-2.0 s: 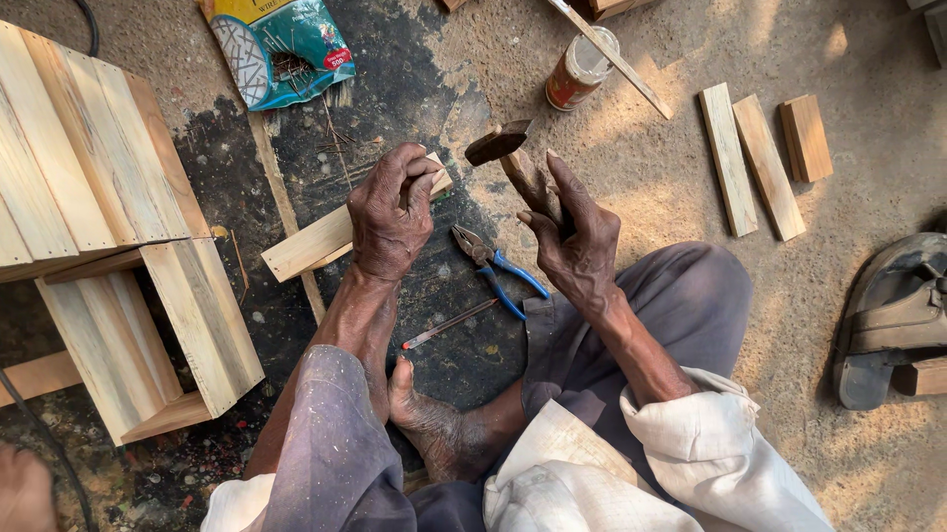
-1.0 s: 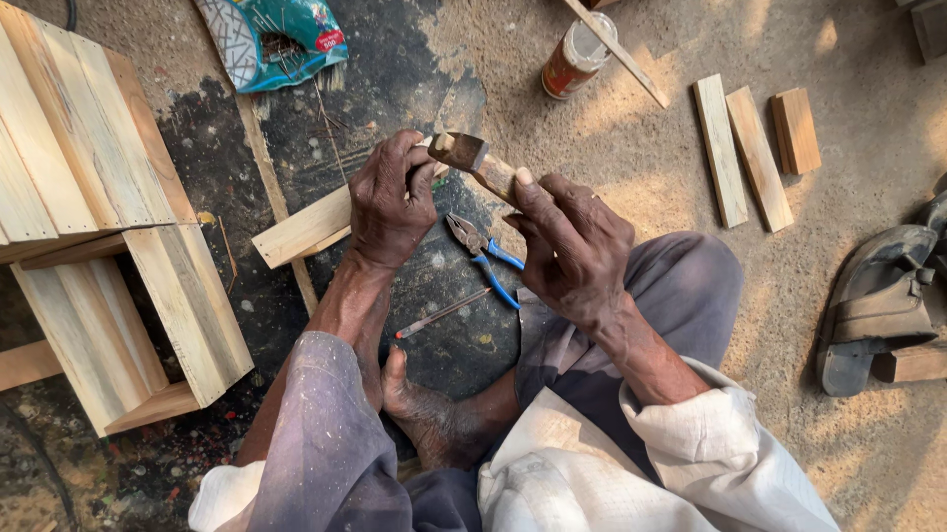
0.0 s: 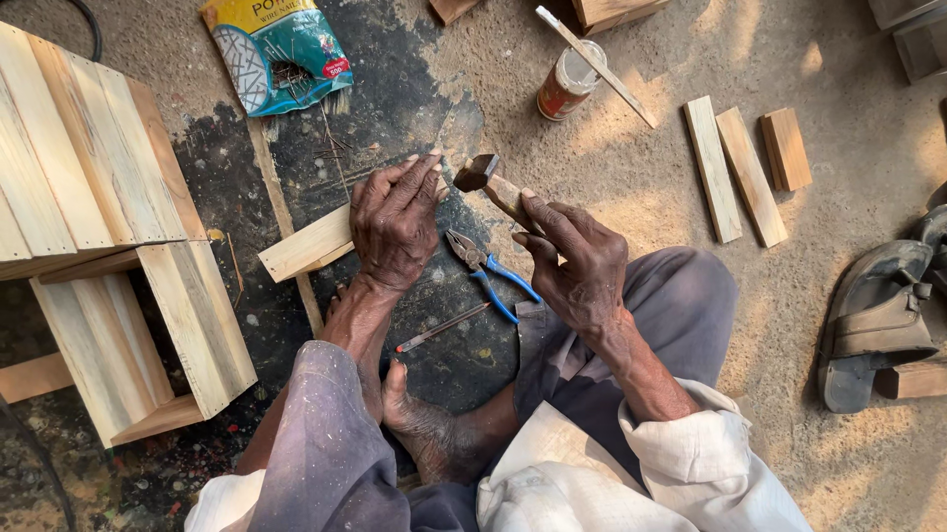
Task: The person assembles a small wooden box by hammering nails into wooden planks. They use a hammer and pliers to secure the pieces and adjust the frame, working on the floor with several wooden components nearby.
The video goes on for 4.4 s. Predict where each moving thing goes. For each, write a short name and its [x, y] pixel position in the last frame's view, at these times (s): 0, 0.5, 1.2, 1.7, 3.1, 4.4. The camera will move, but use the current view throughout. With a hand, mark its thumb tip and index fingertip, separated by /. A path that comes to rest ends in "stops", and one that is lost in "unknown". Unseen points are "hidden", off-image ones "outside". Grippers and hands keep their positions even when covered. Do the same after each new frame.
hammer with wooden handle: [505, 194] [477, 181] [482, 177] [474, 183] [482, 182] [464, 197]
left hand: [439, 190]/[442, 167] [433, 181]/[442, 161] [432, 185]/[440, 164] [427, 186]/[439, 165] [433, 190]/[421, 147] [417, 193]/[407, 155]
right hand: [533, 230]/[524, 194] [508, 222]/[497, 185] [520, 219]/[498, 185] [507, 227]/[493, 189] [509, 225]/[502, 192] [495, 239]/[487, 208]

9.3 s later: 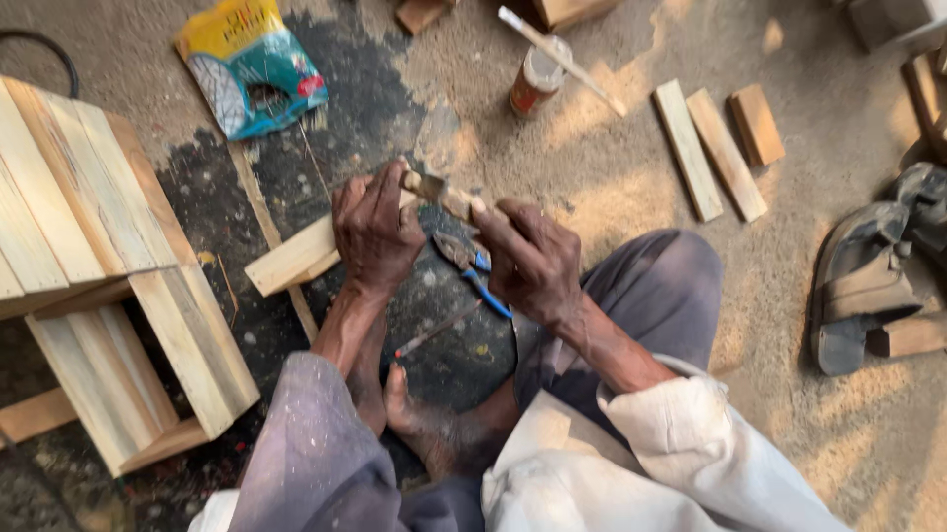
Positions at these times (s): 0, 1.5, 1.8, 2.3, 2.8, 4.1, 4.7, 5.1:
hammer with wooden handle: [460, 202] [451, 179] [438, 186] [536, 211] [548, 225] [548, 225] [540, 218] [488, 181]
small rectangular wooden frame: [330, 241] [332, 235] [328, 236] [344, 227] [367, 237] [368, 215] stops
left hand: [406, 198]/[398, 159] [396, 200]/[380, 142] [406, 196]/[377, 138] [273, 271]/[225, 259] [292, 288]/[290, 259] [344, 284]/[302, 248] [397, 222]/[348, 176] [387, 227]/[350, 179]
right hand: [480, 233]/[469, 206] [472, 221]/[461, 187] [480, 223]/[460, 198] [526, 232]/[547, 194] [450, 195]/[446, 173] [475, 242]/[468, 201] [529, 232]/[539, 213] [474, 213]/[480, 168]

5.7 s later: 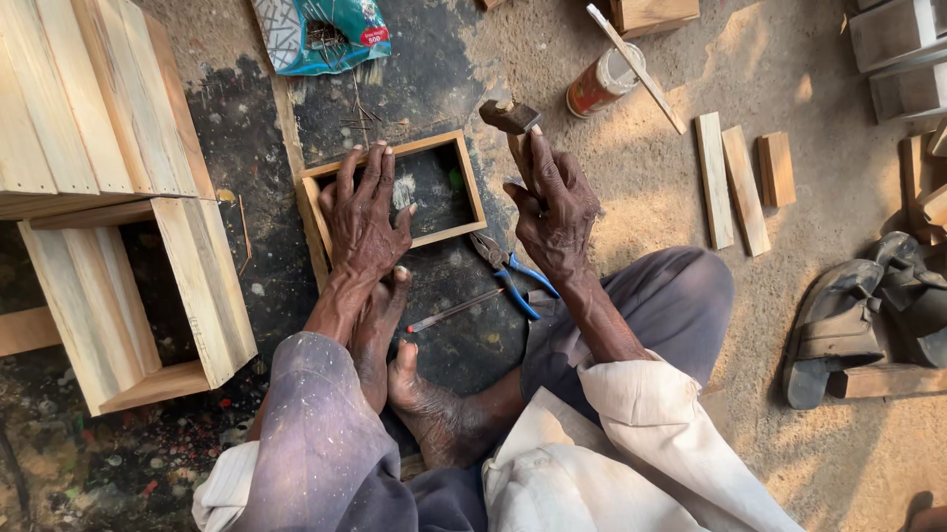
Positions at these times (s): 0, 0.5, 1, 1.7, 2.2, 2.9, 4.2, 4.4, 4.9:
hammer with wooden handle: [521, 148] [507, 141] [498, 133] [508, 152] [468, 233] [349, 257] [560, 204] stops
small rectangular wooden frame: [394, 198] [395, 200] [395, 197] [398, 188] [395, 179] [414, 185] [390, 202] [400, 210] [398, 177]
left hand: [406, 210]/[386, 151] [403, 210]/[389, 153] [399, 206]/[388, 151] [403, 199]/[393, 146] [437, 256]/[427, 209] [428, 246]/[427, 233] [351, 264]/[312, 229] [351, 269]/[311, 232] [332, 209]/[296, 177]
right hand: [513, 189]/[537, 139] [503, 181]/[506, 136] [498, 172]/[500, 125] [504, 195]/[516, 143] [467, 252]/[481, 196] [388, 263]/[351, 238] [462, 229]/[475, 196] [471, 228]/[478, 194] [473, 170]/[479, 122]

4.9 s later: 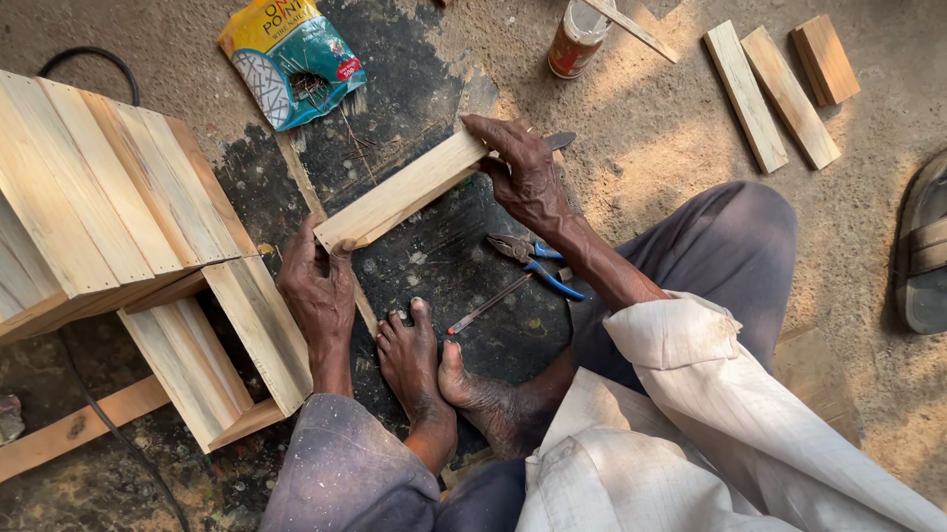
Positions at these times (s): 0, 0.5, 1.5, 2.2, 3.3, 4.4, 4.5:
small rectangular wooden frame: [404, 189] [419, 203] [424, 227] [411, 208] [415, 254] [402, 257] [395, 249]
left hand: [352, 236]/[318, 215] [346, 208]/[327, 199] [382, 281]/[342, 262] [367, 249]/[321, 230] [332, 252]/[352, 274] [318, 260]/[337, 266] [312, 250]/[330, 261]
right hand: [476, 162]/[464, 115] [484, 149]/[479, 135] [503, 212]/[507, 189] [473, 196]/[481, 148] [436, 159]/[452, 194] [419, 170]/[417, 187] [405, 163]/[413, 187]

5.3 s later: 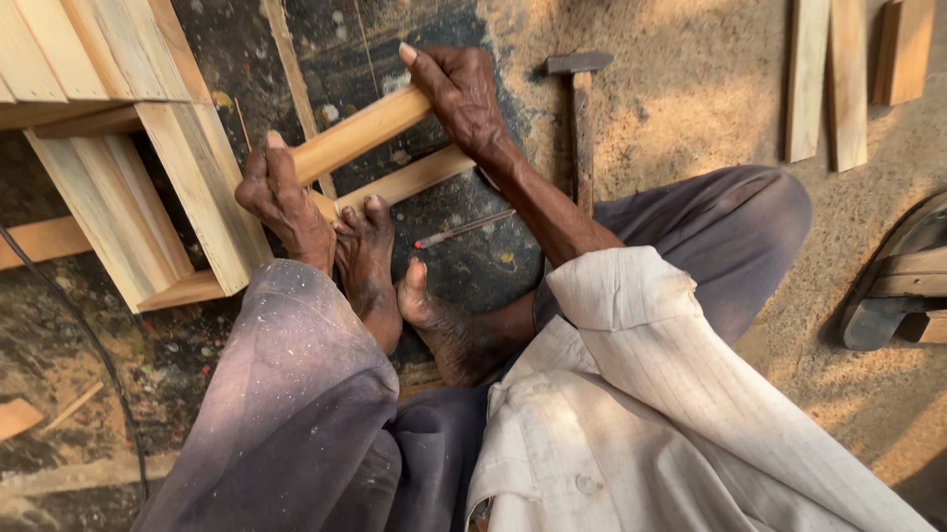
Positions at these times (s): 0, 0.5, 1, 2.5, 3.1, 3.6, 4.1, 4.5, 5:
hammer with wooden handle: [583, 126] [583, 126] [583, 126] [583, 126] [583, 126] [584, 96] [499, 29] [489, 43] [561, 145]
small rectangular wooden frame: [376, 152] [380, 156] [391, 122] [419, 137] [408, 110] stops
left hand: [270, 143]/[286, 159] [277, 152]/[303, 172] [294, 114]/[310, 136] [355, 176]/[330, 137] [396, 163]/[322, 110] [449, 119]/[399, 58] [441, 120]/[396, 59] stops
right hand: [412, 56]/[427, 99] [418, 67]/[429, 105] [443, 50]/[457, 80] [491, 133]/[510, 101] [507, 128]/[522, 79] [562, 129]/[600, 80] [531, 94]/[527, 33] [530, 89]/[525, 24] [575, 182]/[575, 139]

